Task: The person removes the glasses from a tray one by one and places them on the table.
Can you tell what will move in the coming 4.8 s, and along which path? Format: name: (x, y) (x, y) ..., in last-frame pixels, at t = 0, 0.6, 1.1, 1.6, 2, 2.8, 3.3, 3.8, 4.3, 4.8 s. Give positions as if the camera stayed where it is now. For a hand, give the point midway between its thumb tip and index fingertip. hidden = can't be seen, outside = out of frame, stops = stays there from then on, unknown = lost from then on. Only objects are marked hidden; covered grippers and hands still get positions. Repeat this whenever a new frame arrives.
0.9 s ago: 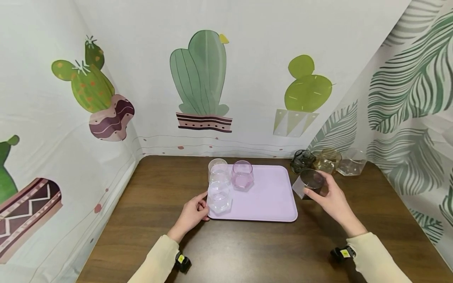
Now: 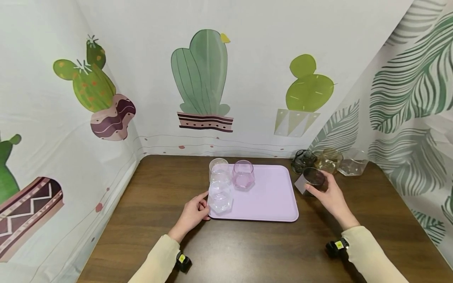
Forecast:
right hand: (315, 179) (316, 179) (322, 181) (325, 183) (315, 184) (278, 181) (261, 177) (253, 171) (247, 170) (245, 170)

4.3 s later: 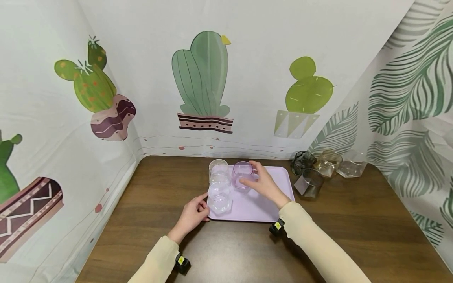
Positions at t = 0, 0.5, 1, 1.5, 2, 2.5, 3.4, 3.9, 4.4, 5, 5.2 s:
pink faceted glass: (243, 177) (244, 177) (245, 178) (247, 185) (254, 193) (266, 199) (304, 208) (325, 211) (343, 200) (344, 188) (342, 186)
right hand: (247, 171) (244, 171) (245, 173) (248, 180) (255, 189) (268, 196) (306, 206) (330, 207) (350, 199) (350, 185) (348, 182)

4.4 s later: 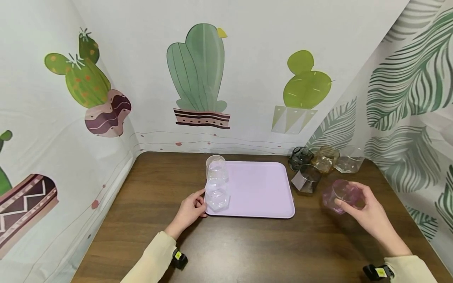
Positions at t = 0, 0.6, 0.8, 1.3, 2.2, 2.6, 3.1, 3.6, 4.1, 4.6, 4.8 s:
pink faceted glass: (340, 197) (341, 184) (339, 182) (338, 180) stops
right hand: (346, 194) (347, 181) (345, 178) (342, 177) (344, 176) (349, 174) (355, 171) (328, 174) (291, 177) (264, 181) (255, 182)

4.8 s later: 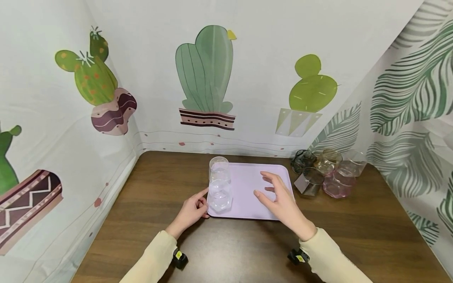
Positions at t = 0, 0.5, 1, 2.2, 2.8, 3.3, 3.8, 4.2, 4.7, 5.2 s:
clear faceted glass: (220, 197) (220, 197) (221, 198) (228, 197) (247, 199) (268, 203) (289, 207) (304, 209) (327, 211) (354, 211)
right hand: (259, 183) (238, 187) (224, 191) (226, 194) (246, 196) (268, 198) (290, 205) (306, 208) (330, 209) (359, 209)

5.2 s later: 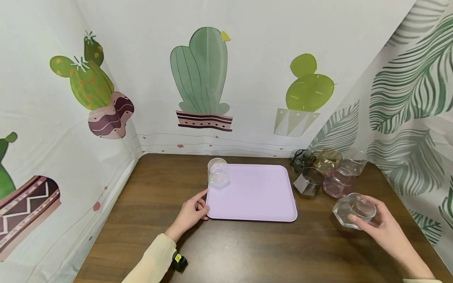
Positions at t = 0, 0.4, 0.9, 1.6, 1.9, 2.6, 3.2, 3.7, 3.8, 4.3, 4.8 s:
clear faceted glass: (354, 211) (366, 207) (373, 197) (371, 183) (367, 181) stops
right hand: (359, 209) (369, 205) (381, 194) (378, 179) (374, 178) (374, 179) (386, 183) (389, 187) (388, 187) (374, 186) (350, 189)

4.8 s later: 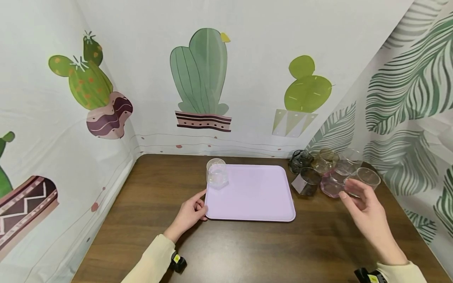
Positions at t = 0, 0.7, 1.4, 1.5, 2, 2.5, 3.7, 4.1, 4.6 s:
right hand: (348, 188) (309, 190) (279, 188) (276, 188) (256, 187) (241, 181) (219, 168) (218, 170) (223, 175)

